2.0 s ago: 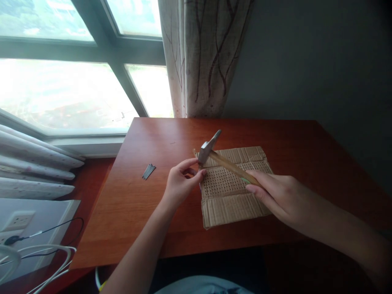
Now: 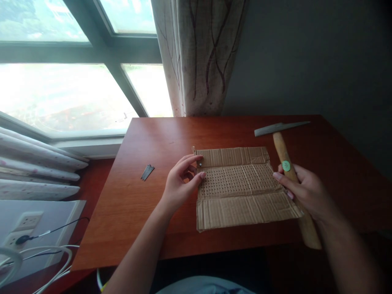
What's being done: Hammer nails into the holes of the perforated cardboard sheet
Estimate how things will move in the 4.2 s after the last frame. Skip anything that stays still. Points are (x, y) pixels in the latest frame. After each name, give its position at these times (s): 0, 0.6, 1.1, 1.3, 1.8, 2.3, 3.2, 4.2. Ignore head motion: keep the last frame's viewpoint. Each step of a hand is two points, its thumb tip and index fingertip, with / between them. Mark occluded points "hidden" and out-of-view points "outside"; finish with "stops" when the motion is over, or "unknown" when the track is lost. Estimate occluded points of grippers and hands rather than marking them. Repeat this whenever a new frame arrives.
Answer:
wooden-handled hammer: (285, 162) (293, 154) (316, 135) (331, 141) (344, 155) (347, 155) (346, 153) hidden
steel nail: (149, 173) (149, 173) (149, 173) (149, 173) (149, 173) (149, 173) (151, 170) (189, 163)
left hand: (206, 174)/(203, 159) (195, 166)/(194, 155) (188, 161)/(187, 155) (185, 160)/(185, 154) (147, 172)/(145, 173) (150, 173)/(147, 176) (150, 173)/(147, 177) (193, 166)/(189, 165)
right hand: (272, 174)/(277, 175) (283, 162)/(286, 172) (291, 153)/(291, 160) (301, 158)/(297, 169) (306, 168)/(305, 174) (308, 166)/(310, 170) (310, 164)/(309, 168) unknown

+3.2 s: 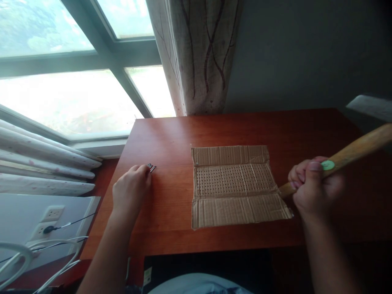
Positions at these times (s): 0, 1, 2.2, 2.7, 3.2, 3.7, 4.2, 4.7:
wooden-handled hammer: (355, 151) hidden (266, 175) (266, 174) (266, 175) (266, 175) stops
steel nail: (152, 169) (184, 162) (197, 160) (195, 159) (195, 159) (187, 163) (193, 158) (196, 160)
left hand: (150, 172)/(148, 176) (188, 165)/(185, 164) (197, 163)/(199, 163) (197, 162)/(197, 163) (196, 162)/(197, 162) (190, 169)/(187, 169) (195, 163)/(194, 162) (198, 164)/(197, 163)

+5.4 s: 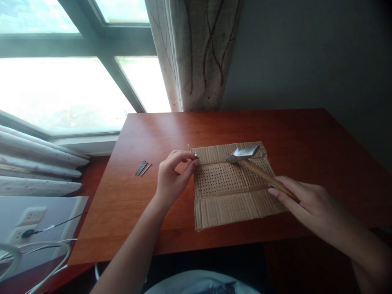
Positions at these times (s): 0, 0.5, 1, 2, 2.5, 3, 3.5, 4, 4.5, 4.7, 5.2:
wooden-handled hammer: (264, 175) (264, 175) (264, 175) (267, 176) (247, 164) (238, 160) (235, 162) (239, 155) (238, 154) (244, 147) (236, 152)
left hand: (197, 162)/(196, 161) (197, 162)/(196, 161) (197, 162)/(196, 161) (198, 163)/(198, 163) (198, 163)/(199, 164) (198, 163)/(198, 166) (198, 164)/(198, 165) (202, 166)/(197, 153) (202, 169)/(198, 153) stops
right hand: (271, 190)/(270, 194) (271, 190)/(270, 193) (270, 191)/(269, 193) (273, 191)/(270, 193) (255, 181)/(262, 192) (248, 176)/(256, 188) (247, 178)/(249, 187) (247, 173)/(258, 185) (247, 171)/(257, 182) (250, 167)/(260, 178) (246, 167)/(262, 180)

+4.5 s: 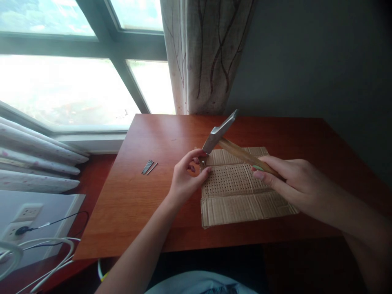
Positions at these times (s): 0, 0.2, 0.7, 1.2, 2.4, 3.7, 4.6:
wooden-handled hammer: (245, 156) (252, 150) (243, 154) (242, 156) (242, 154) (243, 162) (287, 155)
left hand: (208, 170)/(205, 154) (209, 171)/(205, 154) (208, 170)/(205, 154) (209, 170)/(205, 154) (209, 171)/(205, 154) (209, 171)/(205, 154) (195, 159)/(194, 160)
right hand: (253, 172)/(262, 183) (257, 168)/(266, 180) (253, 169)/(267, 181) (251, 169)/(266, 182) (251, 169)/(268, 181) (250, 176)/(257, 187) (277, 163)/(280, 169)

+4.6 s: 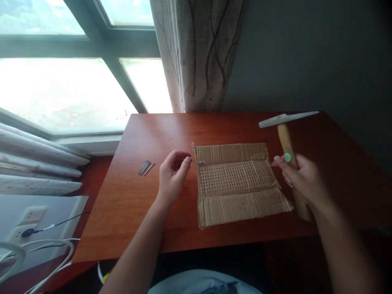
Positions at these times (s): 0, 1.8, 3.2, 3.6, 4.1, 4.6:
wooden-handled hammer: (287, 151) (305, 134) (357, 151) (352, 145) stops
steel nail: (149, 169) (149, 169) (154, 168) (172, 158) (202, 158) (202, 157)
left hand: (191, 158)/(190, 159) (188, 157)/(187, 168) (153, 168)/(152, 168) (174, 160)/(169, 157) (203, 161)/(203, 159) (202, 161)/(203, 159)
right hand: (276, 159)/(280, 166) (286, 149)/(289, 162) (321, 152)/(313, 168) (314, 151)/(311, 169) stops

